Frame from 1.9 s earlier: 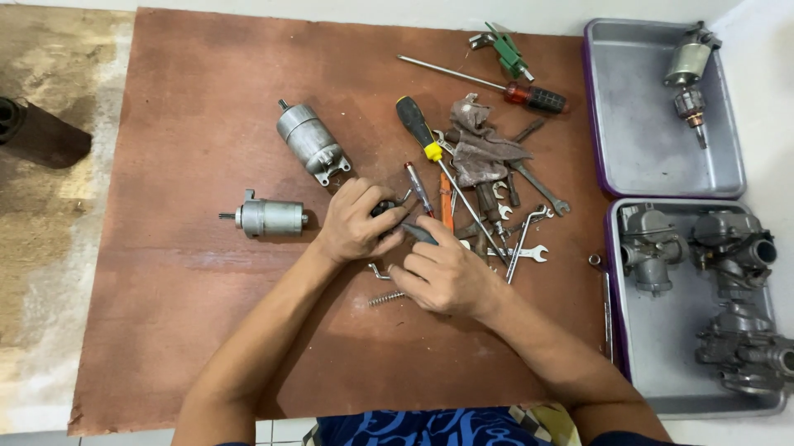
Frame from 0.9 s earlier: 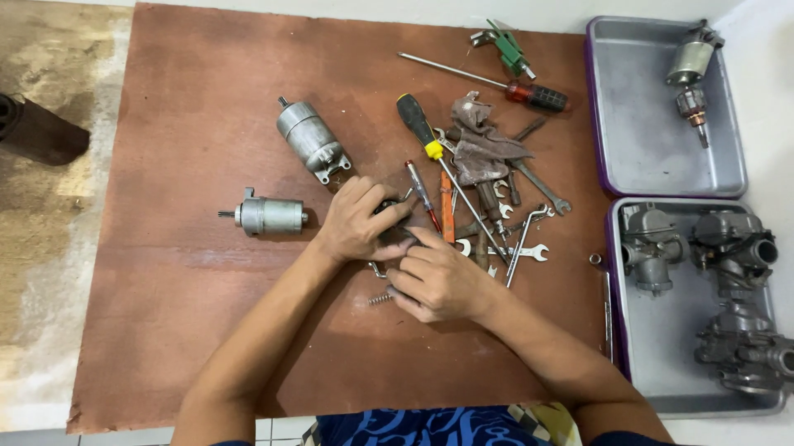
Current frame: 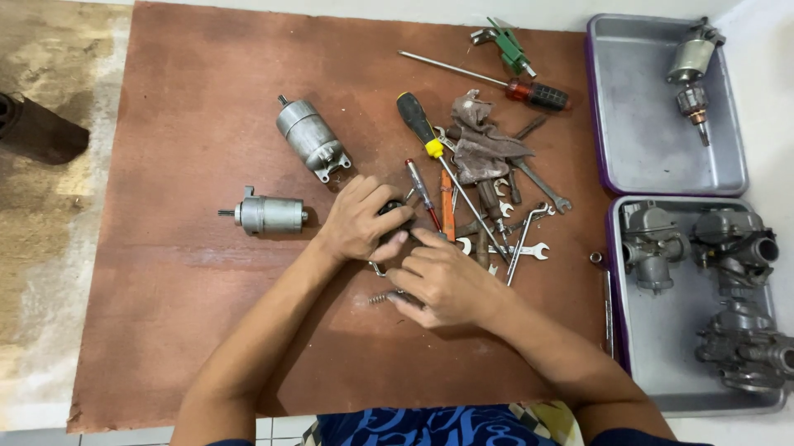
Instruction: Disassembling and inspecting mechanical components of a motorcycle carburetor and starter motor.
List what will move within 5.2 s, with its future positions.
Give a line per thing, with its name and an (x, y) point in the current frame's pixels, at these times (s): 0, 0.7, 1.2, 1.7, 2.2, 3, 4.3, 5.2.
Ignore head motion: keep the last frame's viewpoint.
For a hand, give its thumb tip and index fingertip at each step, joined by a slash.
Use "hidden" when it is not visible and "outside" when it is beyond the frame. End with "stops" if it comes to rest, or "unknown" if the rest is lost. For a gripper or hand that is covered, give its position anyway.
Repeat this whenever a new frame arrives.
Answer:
small gray carburetor body: (392, 216) (394, 218) (395, 220) (397, 220) (400, 222) (402, 227) (406, 227) (416, 219)
left hand: (407, 230)/(410, 211) (404, 239)/(415, 210) (395, 238)/(417, 211) (397, 236)/(419, 206) (404, 247)/(416, 202) (412, 262)/(417, 209) (419, 262)/(418, 203) (413, 234)/(416, 200)
right hand: (391, 293)/(394, 278) (388, 307)/(390, 289) (385, 306)/(379, 293) (473, 224)/(437, 246) (487, 212)/(461, 235) (464, 206)/(427, 240) (465, 233)/(429, 266) (447, 253)/(432, 272)

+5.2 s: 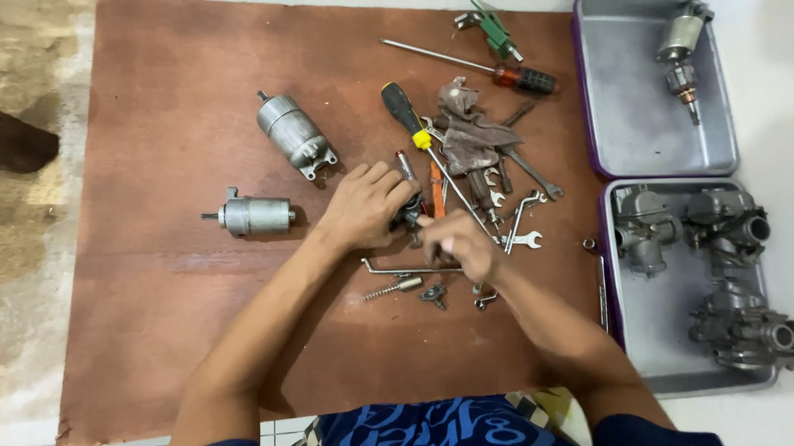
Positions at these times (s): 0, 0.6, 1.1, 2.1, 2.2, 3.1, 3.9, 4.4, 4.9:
right hand: (440, 246)/(426, 265) (432, 287)/(437, 268) (417, 278)/(421, 268) (415, 282)/(422, 270) (409, 281)/(416, 269) (453, 246)/(441, 269) (469, 231)/(447, 265) (479, 203)/(457, 241) (483, 195)/(463, 230)

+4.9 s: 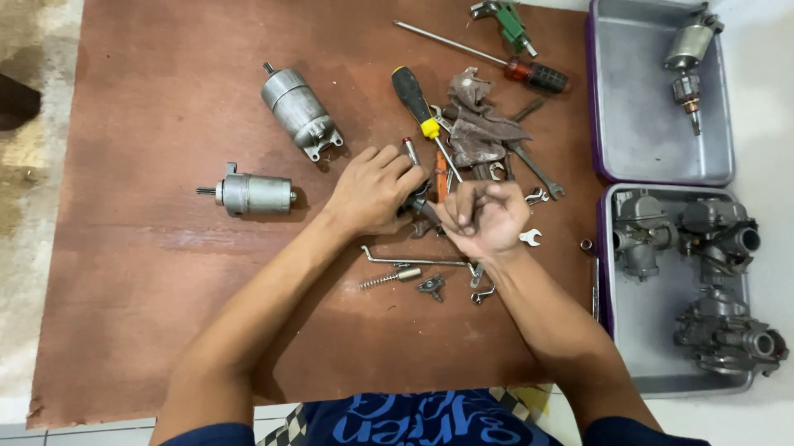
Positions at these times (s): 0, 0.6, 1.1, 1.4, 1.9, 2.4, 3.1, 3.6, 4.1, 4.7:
small gray carburetor body: (417, 199) (417, 200) (417, 200) (416, 200) (414, 200) (411, 200) (401, 193) stops
left hand: (408, 211)/(413, 178) (408, 212)/(410, 179) (406, 213)/(410, 179) (408, 211)/(411, 178) (406, 212)/(410, 177) (406, 212)/(410, 178) (395, 223)/(398, 187) (399, 220)/(416, 167) (405, 225)/(418, 181) (400, 225)/(415, 186)
right hand: (494, 186)/(470, 220) (484, 202)/(456, 236) (464, 227)/(438, 254) (436, 259)/(433, 267) (414, 281)/(428, 270) (422, 282)/(433, 264) (424, 258)/(424, 265) (478, 187)/(452, 227) (494, 205)/(462, 241) (469, 238)/(440, 268)

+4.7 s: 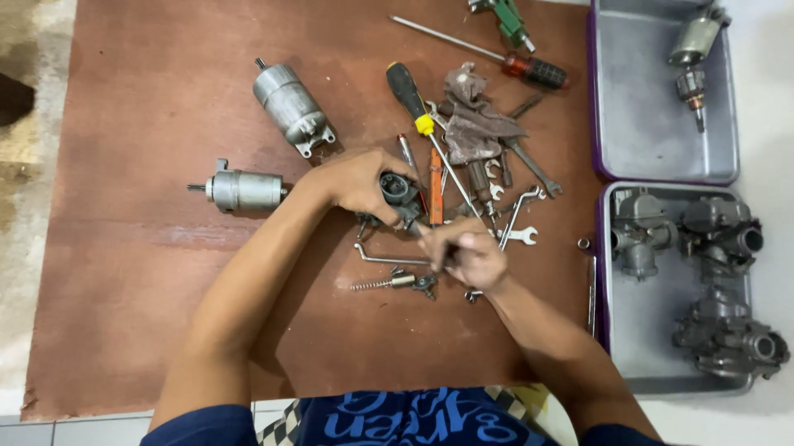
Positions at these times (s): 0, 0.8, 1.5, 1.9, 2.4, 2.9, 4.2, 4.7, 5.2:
small gray sandpaper piece: (416, 229) (432, 227) (427, 228) hidden hidden hidden hidden hidden hidden
right hand: (464, 241)/(435, 270) (409, 293)/(422, 276) (439, 273)/(427, 244) (435, 263)/(411, 216) (444, 289)/(413, 230) (463, 282)/(409, 220) (441, 280)/(403, 215) (433, 290)/(411, 226) (447, 249)/(418, 221)

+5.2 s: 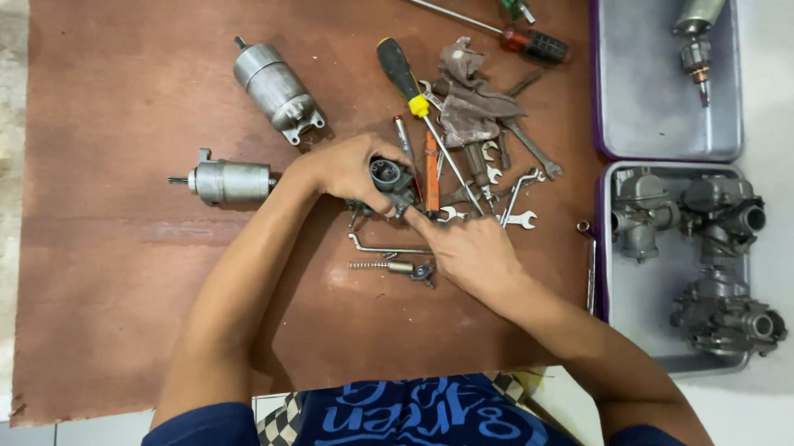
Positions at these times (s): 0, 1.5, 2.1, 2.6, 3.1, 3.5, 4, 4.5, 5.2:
small gray carburetor body: (388, 181) (390, 181) (387, 184) (386, 186) (384, 184) (385, 181) (377, 186) (378, 174) (370, 174)
left hand: (389, 219)/(405, 180) (391, 218)/(405, 182) (387, 220)/(403, 183) (386, 221)/(400, 183) (385, 219)/(398, 182) (384, 218)/(400, 180) (397, 172)/(411, 144) (400, 151)/(412, 130) (379, 146)/(364, 154)
right hand: (444, 231)/(414, 203) (447, 209)/(407, 196) (434, 220)/(409, 199) (437, 238)/(406, 205) (434, 260)/(403, 208) (424, 239)/(400, 207) (392, 203)/(394, 200) (402, 168)/(393, 182) (416, 232)/(389, 185)

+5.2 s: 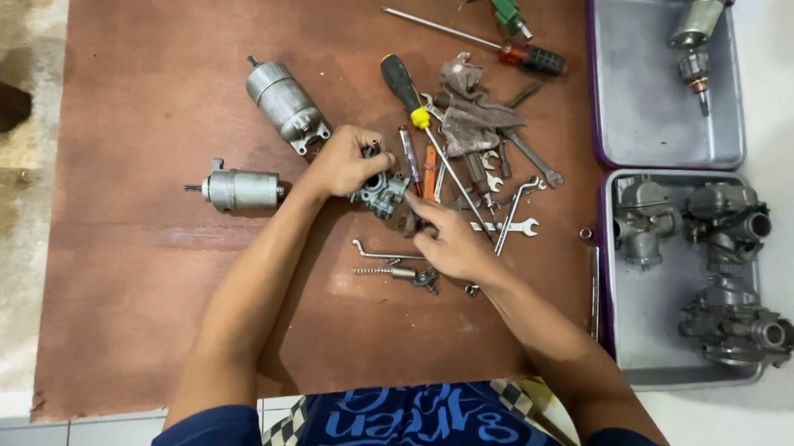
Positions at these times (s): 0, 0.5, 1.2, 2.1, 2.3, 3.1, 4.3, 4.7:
small gray carburetor body: (382, 188) (381, 195) (381, 182) (390, 174) (392, 186) (390, 189) (387, 191) (387, 195)
right hand: (426, 244)/(399, 198) (411, 266)/(388, 226) (391, 235)/(406, 187) (402, 211)/(406, 174) (436, 231)/(410, 184) (440, 237)/(403, 182) (449, 233)/(414, 196) (449, 241)/(415, 200)

